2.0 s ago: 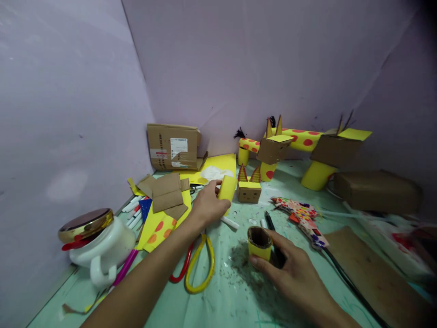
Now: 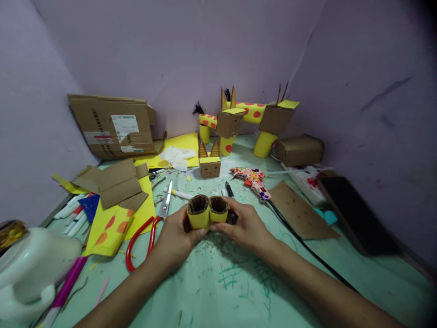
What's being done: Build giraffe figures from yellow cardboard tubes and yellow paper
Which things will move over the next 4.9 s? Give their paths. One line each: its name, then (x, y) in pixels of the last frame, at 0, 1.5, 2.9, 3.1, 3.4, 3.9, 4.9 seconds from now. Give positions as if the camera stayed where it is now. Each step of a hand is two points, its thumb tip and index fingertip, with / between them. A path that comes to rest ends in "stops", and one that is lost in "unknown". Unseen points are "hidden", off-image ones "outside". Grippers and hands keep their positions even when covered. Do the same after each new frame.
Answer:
short yellow cardboard tube: (218, 210) (224, 213) (220, 210) (220, 208) (228, 206) (229, 214) (228, 215)
longer yellow cardboard tube: (199, 212) (200, 216) (180, 211) stops
yellow tube with orange spots: (113, 231) (113, 231) (124, 225) (152, 225) (211, 225) (208, 222) (208, 220)
left hand: (210, 230)/(208, 213) (210, 223)/(206, 207) (131, 221)/(122, 209) unknown
right hand: (210, 228)/(209, 204) (218, 207)/(206, 206) (217, 214)/(213, 197) (218, 215)/(216, 198) (227, 217)/(222, 199) (231, 231)/(221, 212) (230, 231)/(218, 216)

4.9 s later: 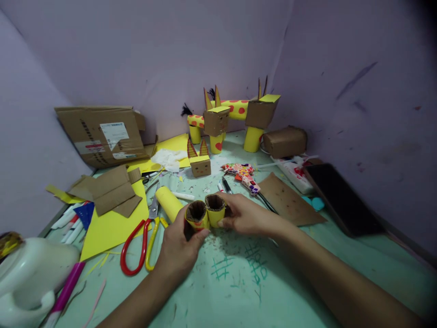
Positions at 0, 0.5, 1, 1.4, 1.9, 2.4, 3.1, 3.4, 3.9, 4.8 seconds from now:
short yellow cardboard tube: (216, 210) (221, 202) (209, 199) (200, 200) (205, 206) (201, 207) (201, 207) (201, 207) (201, 207) (206, 206)
yellow tube with orange spots: (197, 217) (173, 213) (132, 177) (168, 173) (185, 184) (184, 186) (175, 182) (172, 179) (188, 176) (209, 181)
left hand: (205, 227)/(198, 208) (183, 219)/(170, 199) (146, 183)/(134, 169) (182, 180)/(183, 164) (194, 191)/(199, 175) (197, 192)/(203, 174) (171, 193)/(174, 162) (161, 196)/(167, 175) (186, 200)/(179, 188) (209, 202)/(193, 174)
right hand: (220, 225)/(207, 212) (220, 216)/(209, 197) (207, 209)/(205, 189) (201, 211)/(195, 189) (202, 211)/(199, 184) (200, 202)/(203, 167) (201, 192)/(205, 169) (203, 187)/(209, 165) (215, 183)/(222, 164) (223, 193)/(220, 171)

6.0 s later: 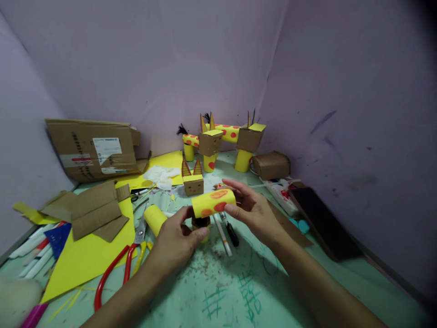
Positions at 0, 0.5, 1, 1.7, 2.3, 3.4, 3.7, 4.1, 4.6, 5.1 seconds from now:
yellow tube with orange spots: (214, 203) (213, 205) (215, 199) (212, 205) (208, 204) (211, 206) (217, 204) (222, 205) (217, 208) (209, 207)
left hand: (206, 227)/(204, 211) (205, 227)/(203, 210) (205, 230)/(203, 213) (207, 226)/(196, 202) (208, 215)/(198, 200) (209, 229)/(201, 208) (206, 230)/(206, 211) (207, 232)/(207, 212) (203, 232)/(207, 212) (207, 227)/(204, 214)
right hand: (223, 206)/(221, 182) (220, 219)/(218, 191) (222, 204)/(220, 189) (218, 212)/(216, 194) (222, 214)/(215, 190) (217, 215)/(216, 192) (220, 214)/(218, 190) (219, 215)/(219, 192) (215, 216)/(215, 191) (213, 217)/(213, 189)

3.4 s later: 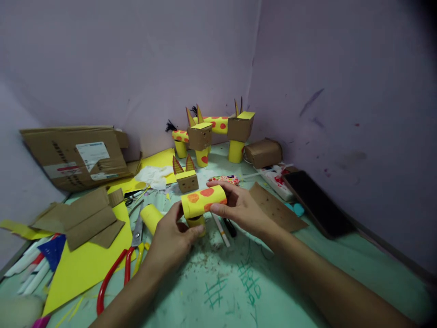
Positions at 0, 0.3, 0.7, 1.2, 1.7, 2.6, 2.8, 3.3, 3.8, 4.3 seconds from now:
short yellow cardboard tube: (197, 225) (200, 225) (198, 220) (197, 226) (197, 228) (173, 205) (130, 209) (120, 227) (124, 219) (120, 233)
longer yellow cardboard tube: (152, 218) (152, 218) (152, 218) (152, 218) (152, 218) (152, 218) (152, 218) (152, 218) (152, 218) (148, 226)
yellow tube with orange spots: (204, 201) (210, 199) (216, 199) (210, 202) (202, 203) (227, 173) (203, 206) (191, 203) (192, 200) (195, 208)
left hand: (203, 224)/(194, 204) (201, 226)/(200, 207) (202, 227)/(201, 208) (198, 228)/(201, 207) (201, 223)/(198, 210) (176, 204)/(168, 189) (128, 194)/(126, 184) (123, 206)/(118, 205) (123, 216)/(120, 217) (130, 267)/(138, 246)
right hand: (208, 210)/(207, 187) (211, 209)/(208, 185) (212, 209)/(211, 186) (207, 211)/(207, 186) (205, 212)/(203, 184) (228, 180)/(229, 166) (204, 206)/(206, 191) (189, 203)/(196, 187) (192, 207)/(191, 192) (150, 243)/(155, 222)

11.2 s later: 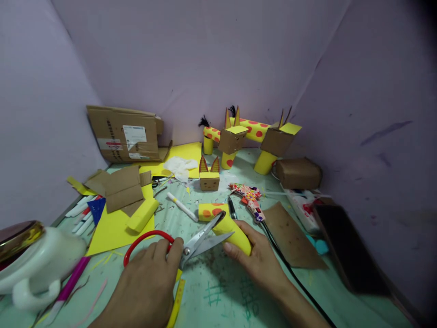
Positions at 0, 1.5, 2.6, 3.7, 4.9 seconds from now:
longer yellow cardboard tube: (232, 234) (230, 235) (227, 242) (226, 250) (226, 248)
scissors with red and yellow handles: (184, 254) (192, 257) (182, 262) (184, 279) (180, 276)
left hand: (157, 271)/(180, 244) (168, 286)/(189, 259) (167, 276)/(180, 277) (164, 286)/(174, 287) (164, 283)/(172, 289)
right hand: (222, 244)/(221, 226) (227, 242)/(226, 222) (219, 256)/(219, 228) (223, 271)/(218, 260) (221, 268)/(216, 245)

